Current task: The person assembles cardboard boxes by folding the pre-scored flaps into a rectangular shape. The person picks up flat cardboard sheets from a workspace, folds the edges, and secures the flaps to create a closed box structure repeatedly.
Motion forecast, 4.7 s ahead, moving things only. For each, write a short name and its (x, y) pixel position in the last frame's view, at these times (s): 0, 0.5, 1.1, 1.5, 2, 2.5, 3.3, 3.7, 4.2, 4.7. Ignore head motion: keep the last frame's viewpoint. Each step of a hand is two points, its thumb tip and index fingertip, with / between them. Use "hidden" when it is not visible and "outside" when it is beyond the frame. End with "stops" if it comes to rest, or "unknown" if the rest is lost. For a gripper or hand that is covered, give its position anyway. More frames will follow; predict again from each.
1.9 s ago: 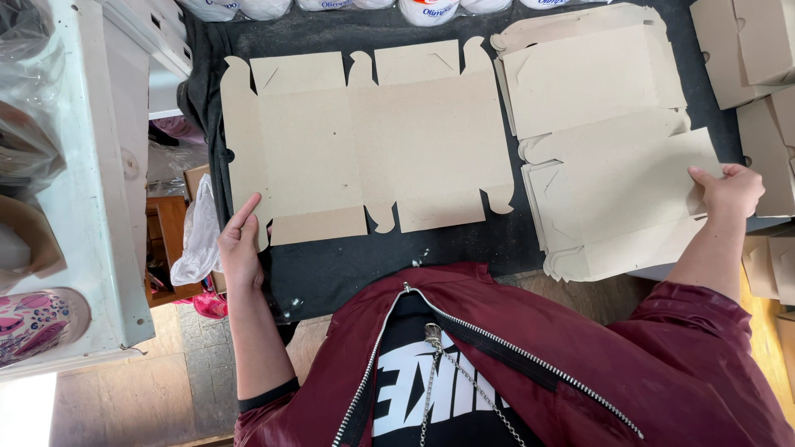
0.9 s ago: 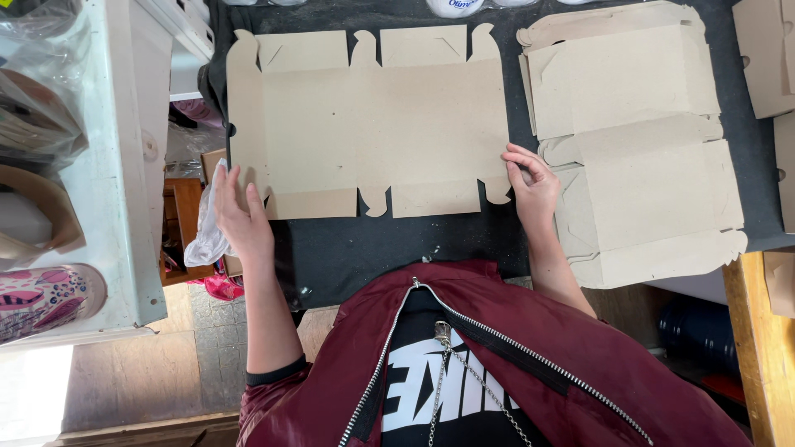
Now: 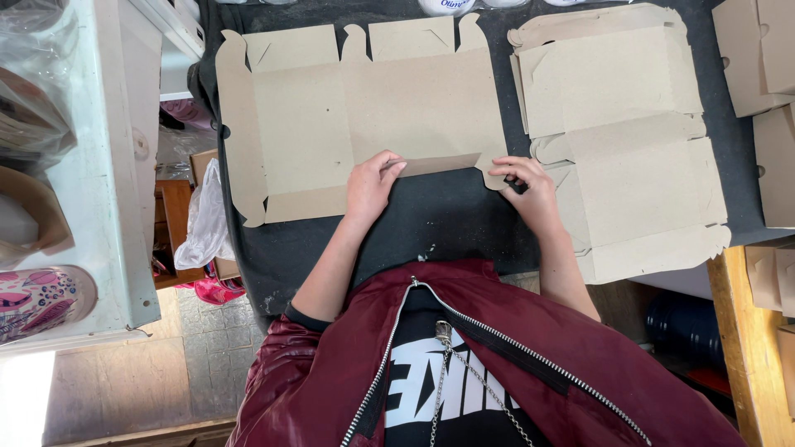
brown cardboard box blank with hinged lid: (360, 119) (357, 118) (356, 118) (355, 118) (353, 117) (353, 116) (354, 113) (364, 111) (369, 105) (418, 99)
left hand: (404, 165)/(407, 167) (400, 163)/(405, 165) (408, 161)/(412, 164) (443, 151)/(440, 159) (446, 156)/(449, 158) (438, 158)/(444, 162) (366, 180)/(368, 164) (400, 162)/(390, 171) (409, 164)/(404, 165) (378, 195)/(381, 168)
right hand: (501, 183)/(491, 169) (472, 158)/(473, 152) (472, 158)/(476, 154) (474, 160)/(471, 158) (461, 162)/(467, 159) (474, 162)/(473, 161) (437, 171)/(430, 167) (442, 169)/(429, 167) (446, 164)/(433, 164) (449, 179)/(442, 170)

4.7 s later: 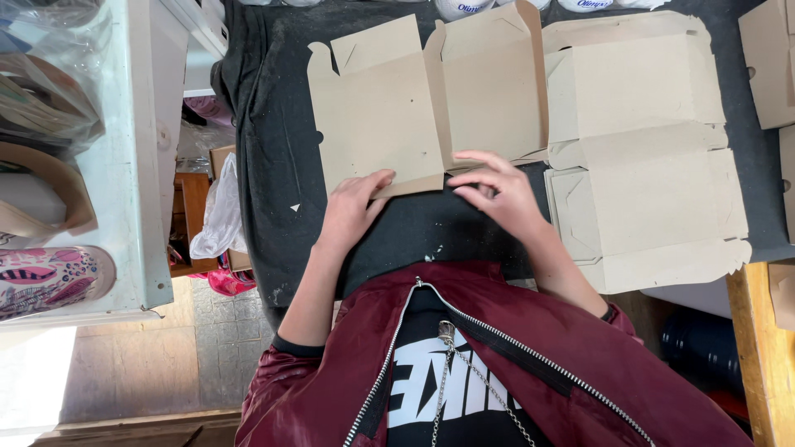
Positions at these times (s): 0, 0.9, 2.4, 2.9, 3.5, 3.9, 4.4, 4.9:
brown cardboard box blank with hinged lid: (432, 106) (429, 104) (444, 107) (452, 109) (433, 166) (446, 132) (375, 128) (380, 133)
left hand: (389, 198)/(393, 173) (320, 203)/(334, 193) (372, 189)/(372, 185) (342, 183)/(301, 152) (348, 161)/(332, 151) (364, 189)/(361, 188) (418, 200)/(414, 205) (440, 197)/(429, 194)
right hand: (460, 185)/(454, 177) (423, 184)/(415, 171) (425, 178)/(422, 171) (446, 172)/(444, 164) (567, 146)/(562, 152) (600, 135)/(557, 114) (490, 112)/(484, 88) (500, 148)/(487, 120)

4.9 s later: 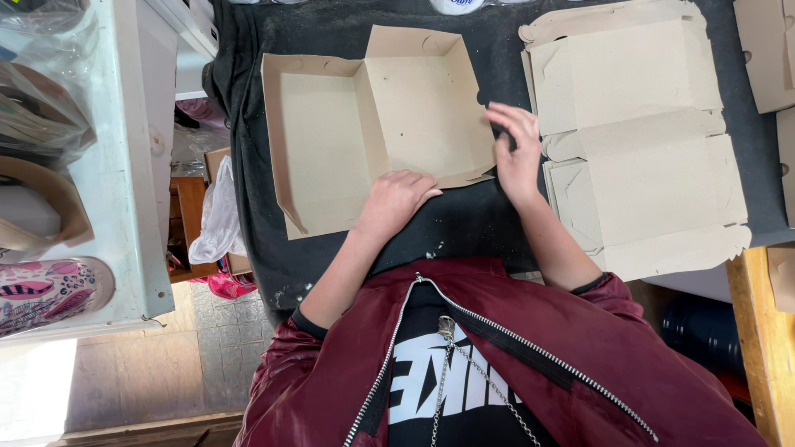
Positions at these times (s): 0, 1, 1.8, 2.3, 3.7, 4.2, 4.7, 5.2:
brown cardboard box blank with hinged lid: (376, 128) (385, 129) (384, 126) (382, 127) (419, 96) (412, 86) (404, 85) (405, 85)
left hand: (439, 191)/(428, 189) (420, 173)/(427, 177) (421, 175)/(428, 177) (423, 182)/(426, 167) (366, 171)/(367, 169) (361, 164)/(358, 169) (362, 166)/(359, 171) (313, 184)/(322, 187)
right hand: (498, 139)/(484, 112) (507, 167)/(507, 165) (488, 167)/(488, 163) (486, 167)/(495, 164) (431, 186)/(424, 188) (418, 154)/(416, 154) (405, 158)/(405, 165) (391, 173)/(381, 164)

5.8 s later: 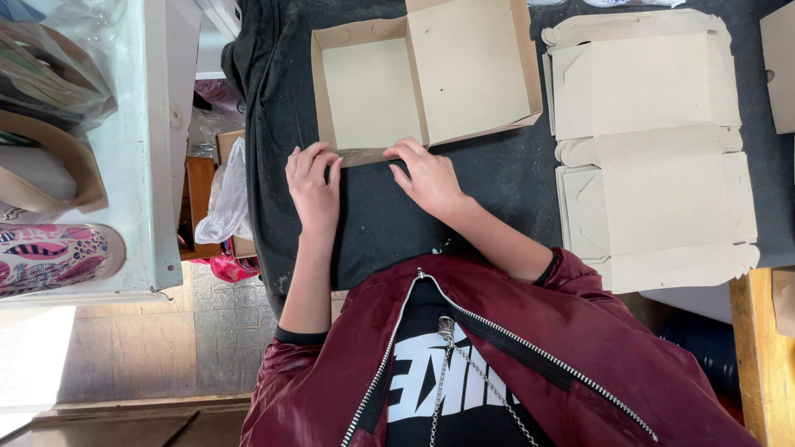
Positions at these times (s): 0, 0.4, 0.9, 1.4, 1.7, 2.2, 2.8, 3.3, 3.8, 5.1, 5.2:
brown cardboard box blank with hinged lid: (425, 78) (426, 75) (427, 75) (440, 91) (417, 90) (412, 130) (421, 135) (424, 140) (422, 139) (691, 81) outside
left hand: (341, 156)/(334, 159) (354, 153)/(349, 156) (361, 154)/(356, 158) (448, 196)/(447, 191) (411, 165)/(406, 147) (337, 156)/(346, 120) (368, 191)/(378, 179) (376, 198)/(386, 187) (373, 193)/(383, 186) (360, 185)/(348, 157) (351, 190)/(346, 168)
right hand: (394, 167)/(388, 158) (393, 169)/(387, 158) (515, 104)/(576, 81) (535, 70)/(573, 26) (502, 33)/outside (489, 143)/(488, 94) (503, 161)/(498, 141) (500, 172)/(498, 157) (497, 176)/(489, 158) (701, 181)/(757, 168) (780, 209)/outside

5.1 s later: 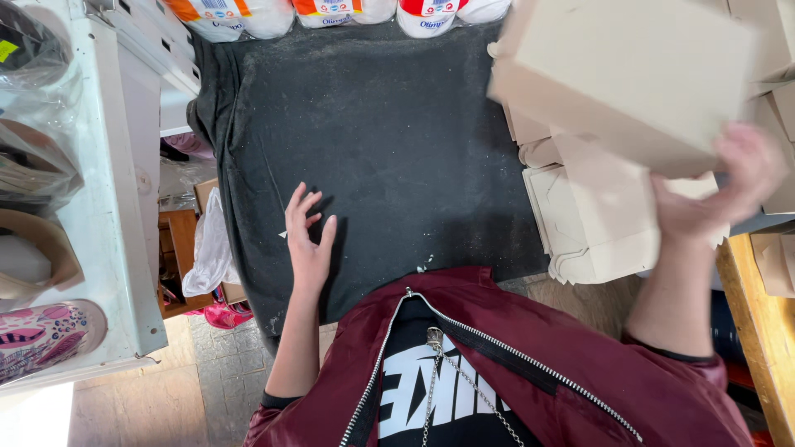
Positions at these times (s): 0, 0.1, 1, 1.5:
brown cardboard box blank with hinged lid: (621, 77) (745, 39) hidden hidden
flat die-cut cardboard sheet: (615, 180) (615, 180) (615, 180) (591, 145)
left hand: (332, 219)/(316, 194) (324, 224)/(316, 205) (328, 230)/(326, 215) (326, 230)/(326, 216)
right hand: (650, 166)/(695, 148) (729, 180)/(760, 160) unknown

